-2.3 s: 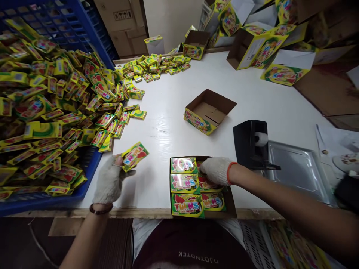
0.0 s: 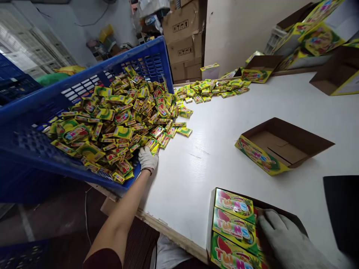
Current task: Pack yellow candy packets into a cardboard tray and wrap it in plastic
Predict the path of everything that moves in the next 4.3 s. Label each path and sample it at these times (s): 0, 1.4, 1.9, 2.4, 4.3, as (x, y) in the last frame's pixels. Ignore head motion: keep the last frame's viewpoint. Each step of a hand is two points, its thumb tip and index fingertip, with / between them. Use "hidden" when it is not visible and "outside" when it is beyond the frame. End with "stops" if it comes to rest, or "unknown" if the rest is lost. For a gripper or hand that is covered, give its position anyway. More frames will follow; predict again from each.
yellow candy packet: (148, 150) (262, 218) (280, 241) hidden hidden
yellow candy packet: (151, 143) (151, 143) (151, 143) (166, 139) hidden
left hand: (158, 153)/(150, 145) (236, 206)/(237, 211) (261, 237)/(264, 226) (169, 144)/(165, 139) (172, 148)/(168, 144)
right hand: (268, 235)/(253, 218) outside/(264, 261) (301, 243)/(275, 228) unknown

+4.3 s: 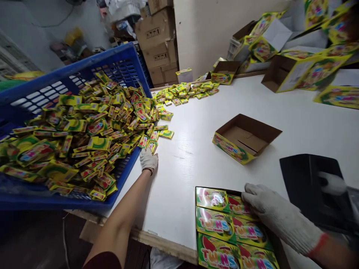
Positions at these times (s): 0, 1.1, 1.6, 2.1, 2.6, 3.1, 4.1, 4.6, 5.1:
yellow candy packet: (151, 147) hidden hidden (259, 264) stops
yellow candy packet: (144, 141) (144, 141) (142, 141) (187, 154) (244, 227) (249, 231) stops
yellow candy packet: hidden (153, 136) (153, 136) (153, 136) (166, 139) (169, 139) (261, 199) (239, 212) (246, 206)
left hand: (155, 153)/(151, 150) (219, 202)/(212, 174) (145, 145)/(139, 141) (181, 160)/(180, 155) (174, 144)/(169, 138) (176, 144)/(169, 140) (231, 187)/(228, 176) (227, 198)/(226, 194) (226, 196)/(226, 195)

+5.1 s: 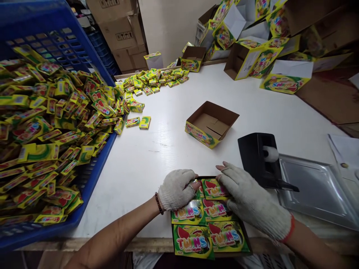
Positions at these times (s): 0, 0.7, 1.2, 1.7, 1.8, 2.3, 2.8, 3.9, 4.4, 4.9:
cardboard tray of candy packets: (208, 215) (205, 218) (205, 218) (205, 218) (205, 218) (207, 218) (205, 223) stops
yellow candy packet: (214, 188) (208, 188) (208, 188) (218, 186) (219, 186) (214, 186) (199, 193) (182, 185) (180, 185) (184, 189)
yellow candy packet: (145, 123) (145, 121) (216, 166) (264, 193) (267, 193) hidden hidden (246, 209) stops
left hand: (197, 183)/(197, 181) (152, 126)/(150, 121) (209, 176)/(210, 170) (211, 182)/(212, 183) (213, 183)/(213, 183) (205, 195)/(205, 175) (180, 160)/(190, 166) (169, 179)/(176, 165) (170, 193)/(176, 168) (170, 190)/(183, 177)
right hand: (229, 193)/(213, 181) (205, 195)/(198, 175) (219, 166)/(208, 160) (263, 175)/(256, 173) (259, 179)/(258, 183) (227, 183)/(233, 192) (226, 211)/(207, 207) (189, 207)/(192, 186) (200, 208)/(186, 198) (202, 206)/(186, 192)

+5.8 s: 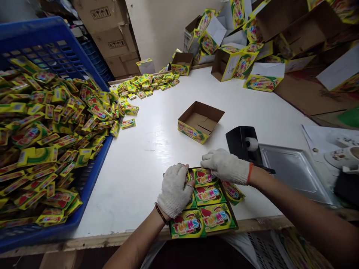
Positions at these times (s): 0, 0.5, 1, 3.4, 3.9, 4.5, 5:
yellow candy packet: (232, 191) (232, 191) (232, 188) (183, 110) stops
yellow candy packet: (128, 123) (128, 123) (128, 123) (210, 166) hidden hidden hidden
yellow candy packet: hidden hidden hidden hidden (104, 117) (178, 145) (198, 177)
left hand: (191, 178)/(191, 169) (212, 197)/(217, 182) (217, 189)/(219, 179) (181, 148)/(183, 155) (120, 123)/(121, 123) (167, 145)/(167, 139) (186, 172)/(190, 167)
right hand: (208, 170)/(207, 173) (226, 162)/(218, 163) (225, 171)/(217, 169) (200, 164)/(203, 142) unknown

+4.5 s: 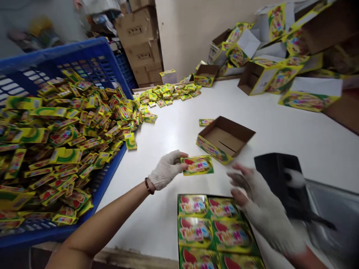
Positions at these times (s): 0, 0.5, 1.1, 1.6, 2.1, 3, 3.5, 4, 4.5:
cardboard tray of candy packets: (216, 235) (222, 247) (217, 242) (219, 250) outside outside outside (217, 250) (229, 264)
yellow candy packet: (197, 165) (219, 208) (226, 210) (226, 210) hidden hidden hidden hidden hidden
left hand: (185, 163)/(186, 156) (205, 200)/(208, 193) outside/(219, 226) outside/(220, 264) outside/(223, 267) (219, 255)/(214, 229) (218, 255)/(214, 229) (211, 243)/(212, 221) (201, 215)/(192, 177)
right hand: (233, 188)/(228, 167) (223, 198)/(216, 196) (225, 250)/(217, 223) outside/(215, 234) (193, 197)/(193, 190) (350, 230)/(349, 230) (331, 245)/(324, 232) (327, 239)/(322, 226) unknown

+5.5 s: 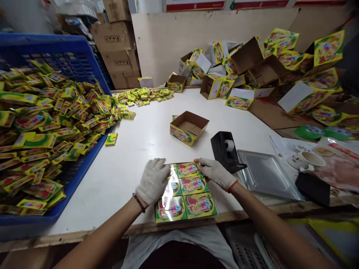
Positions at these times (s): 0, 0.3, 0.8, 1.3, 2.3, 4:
left hand: (168, 174)/(171, 170) (213, 203)/(211, 178) (174, 161)/(178, 156) (179, 161)/(180, 161) (199, 181)/(204, 169) (210, 195)/(205, 172)
right hand: (196, 166)/(192, 163) (212, 203)/(212, 175) (198, 168)/(195, 152) (196, 157)/(194, 160) (210, 198)/(202, 178) (250, 165)/(244, 166)

